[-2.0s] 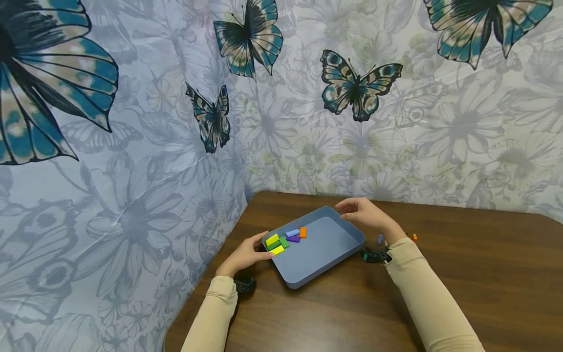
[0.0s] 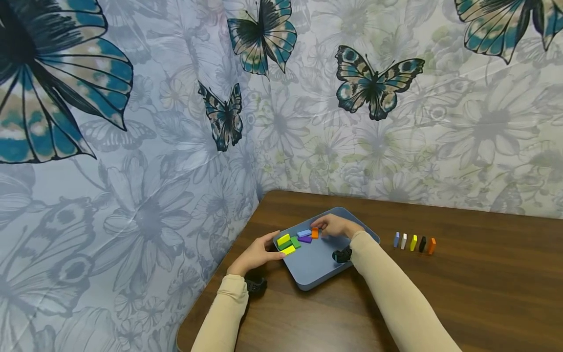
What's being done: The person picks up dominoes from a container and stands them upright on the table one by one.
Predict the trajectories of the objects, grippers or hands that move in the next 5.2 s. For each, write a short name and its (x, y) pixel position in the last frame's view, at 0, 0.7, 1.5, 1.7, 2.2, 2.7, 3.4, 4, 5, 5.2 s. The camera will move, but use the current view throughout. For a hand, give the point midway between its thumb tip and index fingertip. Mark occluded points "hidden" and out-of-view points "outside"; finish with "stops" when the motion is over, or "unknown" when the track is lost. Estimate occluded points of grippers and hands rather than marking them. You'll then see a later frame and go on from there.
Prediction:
orange domino: (315, 233) (318, 235) (320, 238) (319, 237) (320, 239) (318, 238) (318, 233) (321, 231) (335, 232) (337, 231)
right hand: (317, 233) (321, 237) (324, 240) (324, 240) (324, 242) (325, 241) (323, 235) (327, 232) (341, 230) (344, 228)

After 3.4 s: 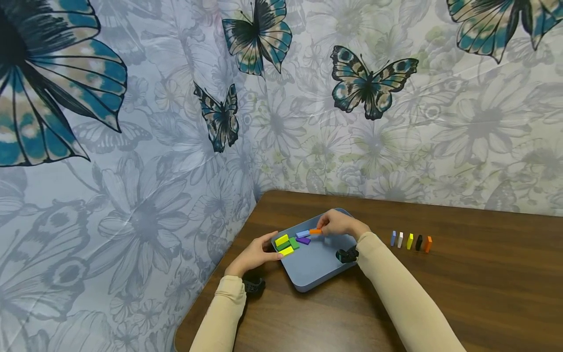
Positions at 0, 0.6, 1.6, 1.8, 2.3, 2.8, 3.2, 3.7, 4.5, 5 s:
orange domino: (316, 232) (320, 230) (333, 230) (335, 229) (348, 227) (362, 224) (373, 222) (392, 221) (429, 223) (444, 230)
right hand: (321, 234) (325, 231) (339, 229) (342, 227) (353, 222) (367, 218) (380, 215) (397, 212) (435, 214) (449, 218)

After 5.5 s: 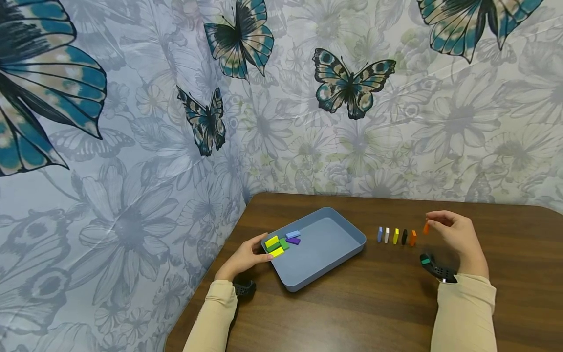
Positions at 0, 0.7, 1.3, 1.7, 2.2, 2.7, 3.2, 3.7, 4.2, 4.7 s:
orange domino: (427, 228) (422, 238) stops
right hand: (428, 220) (426, 230) (421, 234) (423, 235) (423, 228) (408, 217) (389, 211) (345, 213) (316, 217) (305, 219)

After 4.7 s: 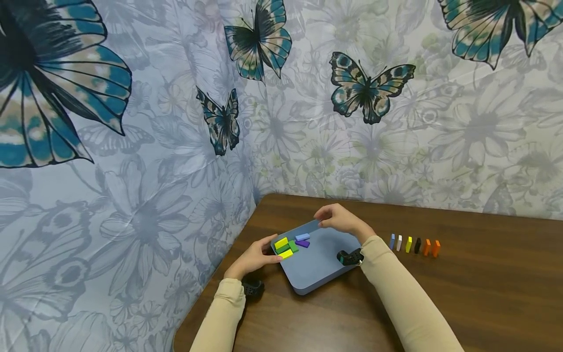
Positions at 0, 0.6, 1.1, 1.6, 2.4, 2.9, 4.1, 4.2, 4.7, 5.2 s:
light blue domino: (303, 237) (303, 237) (303, 237) (302, 236) (302, 236) (301, 237) (301, 233) (301, 232) (305, 226) (317, 224)
right hand: (316, 222) (310, 229) (308, 233) (307, 237) (307, 238) (306, 240) (306, 235) (305, 233) (308, 226) (321, 222)

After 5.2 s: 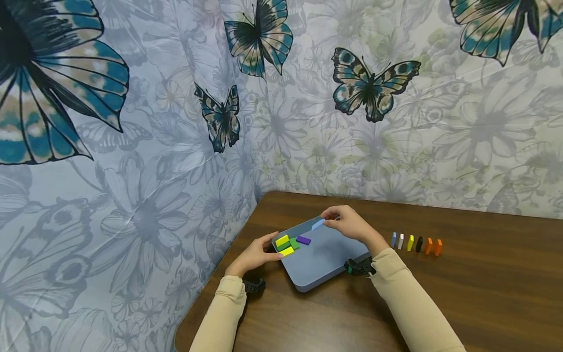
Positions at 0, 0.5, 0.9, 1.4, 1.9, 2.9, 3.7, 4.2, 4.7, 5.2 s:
light blue domino: (318, 224) (335, 229) (349, 239) (372, 249) (387, 253) (393, 258) stops
right hand: (322, 222) (338, 225) (349, 233) (372, 241) (388, 247) (394, 254) (395, 250) (378, 237) (335, 216) (313, 219)

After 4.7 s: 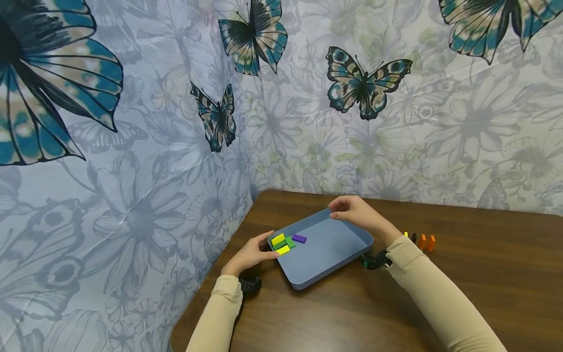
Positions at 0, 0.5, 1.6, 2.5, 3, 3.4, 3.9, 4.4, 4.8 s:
right hand: (330, 214) (308, 217) (303, 237) (303, 241) (301, 242) (301, 240) (300, 236) (299, 230) (301, 226)

